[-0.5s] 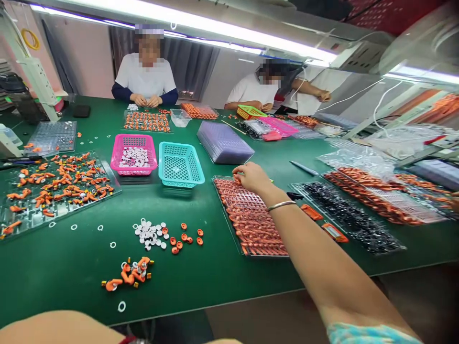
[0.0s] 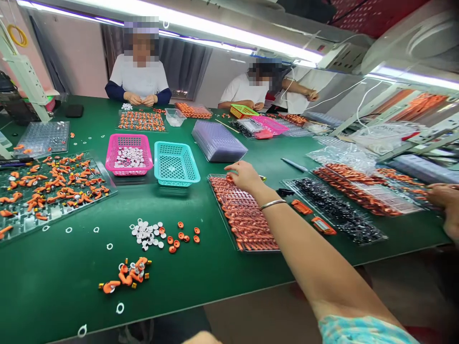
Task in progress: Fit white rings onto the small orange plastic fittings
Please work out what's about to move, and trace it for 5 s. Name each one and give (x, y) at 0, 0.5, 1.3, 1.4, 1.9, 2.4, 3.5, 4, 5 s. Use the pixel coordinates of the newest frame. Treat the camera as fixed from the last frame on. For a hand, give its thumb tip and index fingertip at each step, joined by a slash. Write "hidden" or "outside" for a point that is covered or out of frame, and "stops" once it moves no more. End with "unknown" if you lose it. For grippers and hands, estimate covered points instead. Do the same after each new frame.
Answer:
orange fitting with yellow tab: hidden hidden hidden hidden hidden hidden (165, 320) (169, 304) (170, 299)
right hand: (223, 169)/(223, 167) (158, 265)/(137, 272) (179, 272)/(170, 267) (185, 271)/(174, 263) (162, 287)/(147, 288) (145, 280)/(134, 281) (157, 324)/(164, 323) (161, 305)/(160, 315) (161, 295)/(162, 308)

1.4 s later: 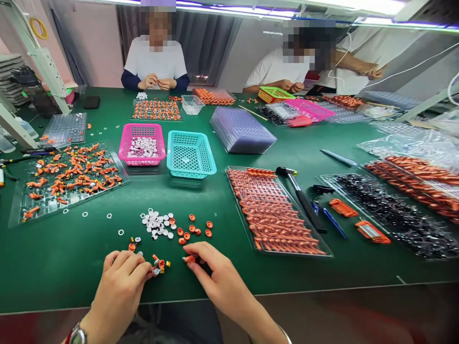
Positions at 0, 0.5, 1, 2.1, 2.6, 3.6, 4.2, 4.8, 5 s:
orange fitting with yellow tab: hidden hidden hidden (168, 305) (173, 291) (174, 286) (175, 292) (179, 299) (178, 297)
left hand: (151, 265)/(154, 272) (148, 276)/(151, 280) (115, 264)/(123, 257) (152, 293)/(153, 293) (151, 293)/(152, 289) (153, 287)/(160, 299) (154, 292)/(165, 301) stops
right hand: (192, 261)/(181, 253) (168, 274)/(153, 273) (152, 265)/(142, 265) (160, 307)/(167, 307) (166, 290)/(164, 299) (165, 281)/(166, 293) (167, 290)/(170, 298) stops

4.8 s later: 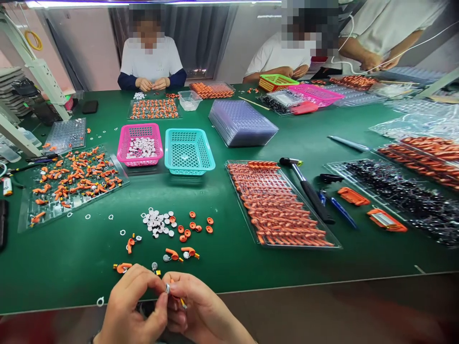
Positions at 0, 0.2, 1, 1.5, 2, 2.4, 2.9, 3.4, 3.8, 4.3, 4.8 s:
orange fitting with yellow tab: (178, 295) (177, 293) (175, 290) (175, 293) (176, 290) (175, 286) (172, 289) (174, 289) stops
left hand: (158, 290)/(162, 300) (158, 289)/(162, 300) (158, 291)/(163, 308) (157, 293)/(160, 310) (157, 290)/(160, 303) (155, 287)/(160, 296) (154, 288)/(157, 301) (155, 286)/(158, 300) (155, 287)/(158, 299) (156, 286)/(161, 298) (155, 288)/(158, 302)

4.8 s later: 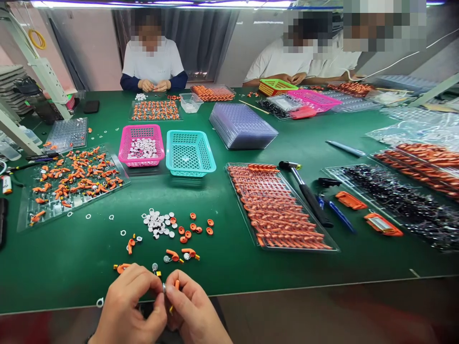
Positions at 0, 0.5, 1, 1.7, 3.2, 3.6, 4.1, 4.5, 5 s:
orange fitting with yellow tab: (176, 288) (174, 291) (177, 300) (210, 284) (186, 289) (185, 290) (184, 294) (185, 292) (208, 273)
thin white ring: hidden (164, 293) (161, 292) (132, 288) hidden hidden hidden hidden hidden
small white disc: hidden hidden hidden hidden (168, 292) (167, 294) (167, 295) (169, 297) (192, 273)
left hand: (156, 289)/(159, 303) (155, 293)/(158, 308) (151, 288)/(153, 299) (156, 234)/(156, 236) (167, 297)/(172, 291) (167, 295)/(174, 292) (163, 298)/(163, 278) unknown
right hand: (169, 284)/(170, 296) (166, 289)/(169, 300) (171, 300)/(180, 310) (201, 280)/(205, 292) (176, 292)/(178, 303) (174, 292)/(178, 301) (174, 296)/(176, 304) (176, 296)/(176, 303) (199, 272)/(200, 285)

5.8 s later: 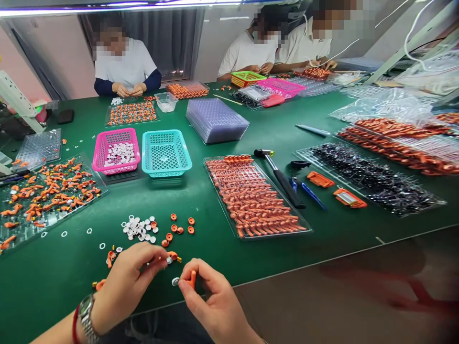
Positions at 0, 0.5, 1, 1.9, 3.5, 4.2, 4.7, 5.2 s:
orange fitting with yellow tab: (192, 279) (176, 292) (173, 295) (171, 294) (157, 308) stops
small white disc: (176, 282) (161, 294) (159, 295) hidden hidden hidden hidden hidden
left hand: (162, 258)/(167, 263) (158, 300)/(161, 295) (157, 295)/(158, 296) (155, 306)/(159, 308) (159, 311)/(160, 299) (147, 317)/(159, 311) (150, 317)/(159, 314) (142, 317)/(154, 311)
right hand: (181, 279)/(185, 290) (170, 293)/(173, 304) (167, 294)/(171, 305) (158, 309)/(164, 306) (159, 314)/(162, 304) (163, 316)/(162, 305) (162, 319)/(164, 310) (160, 314)/(160, 305)

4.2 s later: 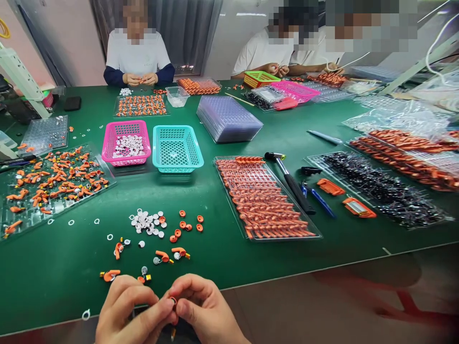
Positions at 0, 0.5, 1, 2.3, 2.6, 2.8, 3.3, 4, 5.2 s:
orange fitting with yellow tab: (173, 303) (173, 306) (170, 303) (169, 306) (169, 304) (170, 306) (174, 316) (168, 314) (173, 319)
left hand: (157, 308)/(172, 304) (162, 309)/(172, 306) (154, 308)/(166, 303) (161, 310)/(160, 308) (160, 305)/(160, 307) (161, 307)/(163, 300) (166, 311)/(174, 313) (161, 301)/(171, 301) unknown
right hand: (176, 308)/(172, 298) (175, 312)/(175, 303) (172, 307)/(171, 297) (175, 305)/(171, 302) (175, 300)/(171, 301) (174, 306)/(170, 302) (169, 324)/(169, 319) (168, 306)/(161, 306) (174, 316)/(173, 313)

